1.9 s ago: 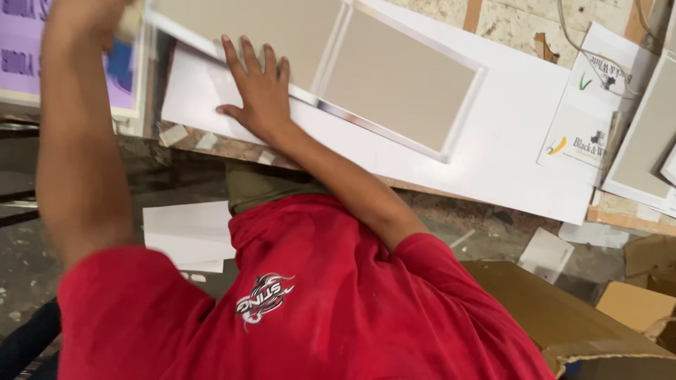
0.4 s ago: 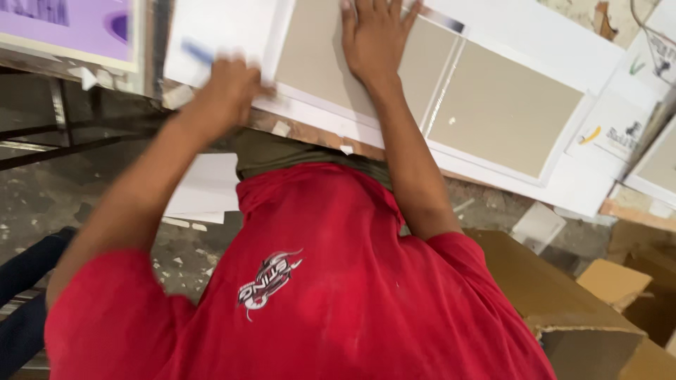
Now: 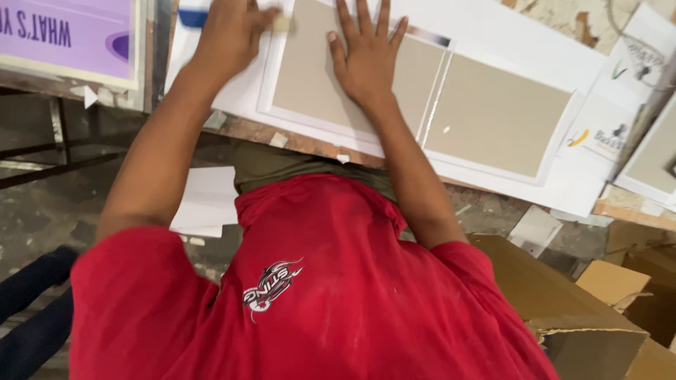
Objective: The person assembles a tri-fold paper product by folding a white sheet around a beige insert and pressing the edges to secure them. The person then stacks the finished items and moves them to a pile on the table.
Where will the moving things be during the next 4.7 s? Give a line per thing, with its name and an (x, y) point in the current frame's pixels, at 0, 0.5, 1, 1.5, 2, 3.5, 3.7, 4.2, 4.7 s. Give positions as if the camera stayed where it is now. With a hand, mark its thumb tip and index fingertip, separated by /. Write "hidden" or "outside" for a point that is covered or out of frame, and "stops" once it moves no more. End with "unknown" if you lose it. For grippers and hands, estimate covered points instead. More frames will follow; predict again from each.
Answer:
flat folding tool with blue handle: (232, 20) (277, 24) (401, 43) outside outside outside outside outside outside
white-edged beige folding cover: hidden hidden hidden hidden hidden outside outside outside (414, 17)
left hand: (264, 19)/(275, 16) outside (413, 34)/(409, 26) outside (315, 38)/outside outside outside (224, 16)/outside (190, 25)/outside
right hand: (333, 35)/(341, 1) (360, 22)/outside (470, 61)/(492, 41) (493, 102)/(536, 85) (502, 118)/(565, 118) (481, 75)/(519, 61) outside outside (499, 126)/(529, 119)

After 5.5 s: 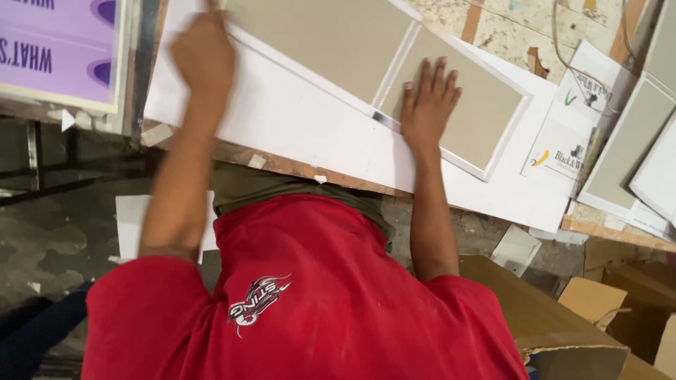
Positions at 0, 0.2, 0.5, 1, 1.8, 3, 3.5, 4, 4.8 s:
flat folding tool with blue handle: (212, 19) (399, 57) hidden hidden (220, 106) (379, 71) (354, 161) (248, 120) (195, 102)
white-edged beige folding cover: (393, 69) (393, 69) (393, 69) (281, 70) (257, 79) (257, 79) (257, 79) (251, 78) (340, 130)
left hand: (237, 13)/(232, 22) (397, 61)/(404, 37) unknown
right hand: (408, 85)/(424, 61) (400, 97)/(419, 72) (398, 100)/(418, 77) (334, 88)/(354, 60) (383, 125)/(393, 107) (372, 173)/(385, 167) (369, 186)/(383, 137) (351, 116)/(388, 46) (485, 193)/(461, 216)

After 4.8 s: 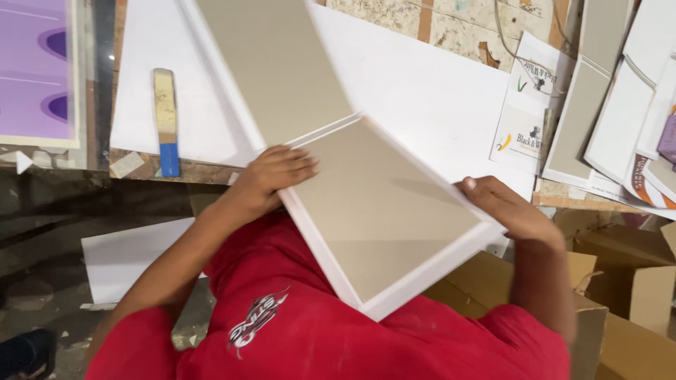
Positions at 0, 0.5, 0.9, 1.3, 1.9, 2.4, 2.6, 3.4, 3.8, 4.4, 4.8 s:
white-edged beige folding cover: (320, 132) (307, 188) (299, 225) (301, 223) (309, 221) (312, 218) (313, 218) (311, 212) (313, 213) (323, 214) (322, 215)
left hand: (295, 190)/(314, 169) (269, 223)/(290, 213) (228, 97)/(224, 88) (230, 58)/(229, 52) (233, 66)/(228, 59) (234, 72)/(235, 71) (232, 74)/(233, 73) (244, 54)/(213, 21) (239, 62)/(248, 41) (235, 102)/(243, 84) (243, 92)/(246, 73)
right hand: (462, 177)/(443, 203) (339, 92)/(351, 66) (322, 97)/(350, 71) (321, 96)/(346, 73) (334, 74)/(344, 58) (333, 68)/(339, 65) (331, 72)/(341, 74) (322, 71)/(355, 12) (322, 76)/(312, 35) (329, 75)/(328, 67) (295, 97)/(299, 63)

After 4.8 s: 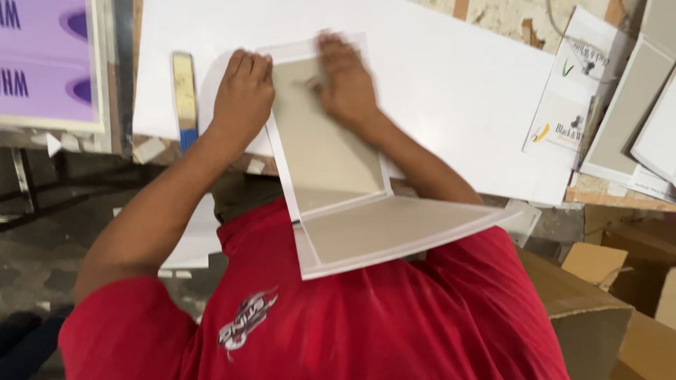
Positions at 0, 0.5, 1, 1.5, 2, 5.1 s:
flat folding tool with blue handle: (185, 102) (185, 102) (185, 102) (298, 108) (284, 38) (193, 30)
white-edged beige folding cover: (342, 205) (391, 126) (472, 64) (468, 69) (468, 69) hidden
left hand: (264, 75)/(267, 54) (248, 129)/(238, 123) (185, 74)/(146, 65) (330, 103)/(336, 99) (329, 51)/(334, 43) unknown
right hand: (317, 79)/(322, 42) (594, 197)/(643, 197) (344, 64)/(349, 29) (375, 78)/(374, 39) (379, 77)/(382, 39) (293, 65)/(292, 24)

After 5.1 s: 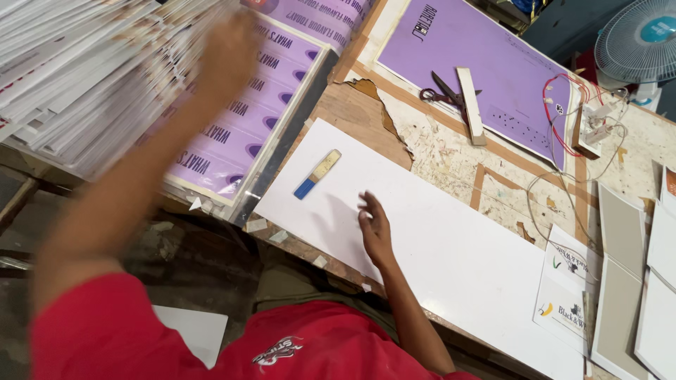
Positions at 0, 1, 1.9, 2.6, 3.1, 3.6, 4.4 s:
right hand: (365, 211)/(368, 190) (394, 319)/(393, 261) (364, 133)/(363, 128) (346, 143)/(348, 144) (343, 145)/(347, 144) (338, 143)/(344, 139) (343, 132)/(346, 128)

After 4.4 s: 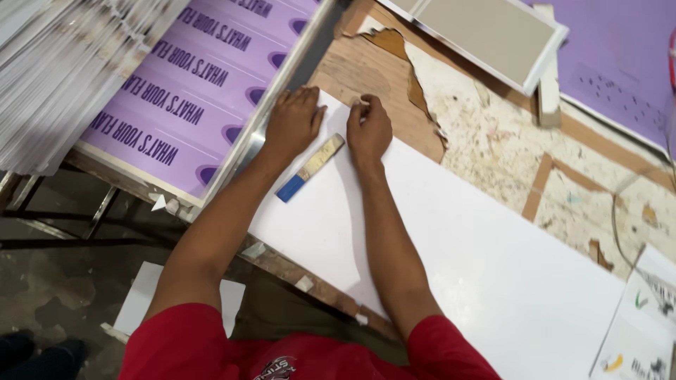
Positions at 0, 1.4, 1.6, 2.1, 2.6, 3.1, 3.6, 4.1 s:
white-edged beige folding cover: (465, 26) (459, 210) (420, 201) (412, 205) (419, 217) (421, 233) stops
left hand: (322, 107)/(314, 90) (324, 179)/(319, 142) (296, 177)/(291, 163) (436, 165)/(431, 164) unknown
right hand: (356, 101)/(361, 95) (544, 364)/(552, 355) (512, 351)/(525, 343) (471, 244)/(497, 228) (522, 286)/(562, 283) (533, 300)/(541, 282) (543, 296)/(547, 276) (545, 293)/(549, 275)

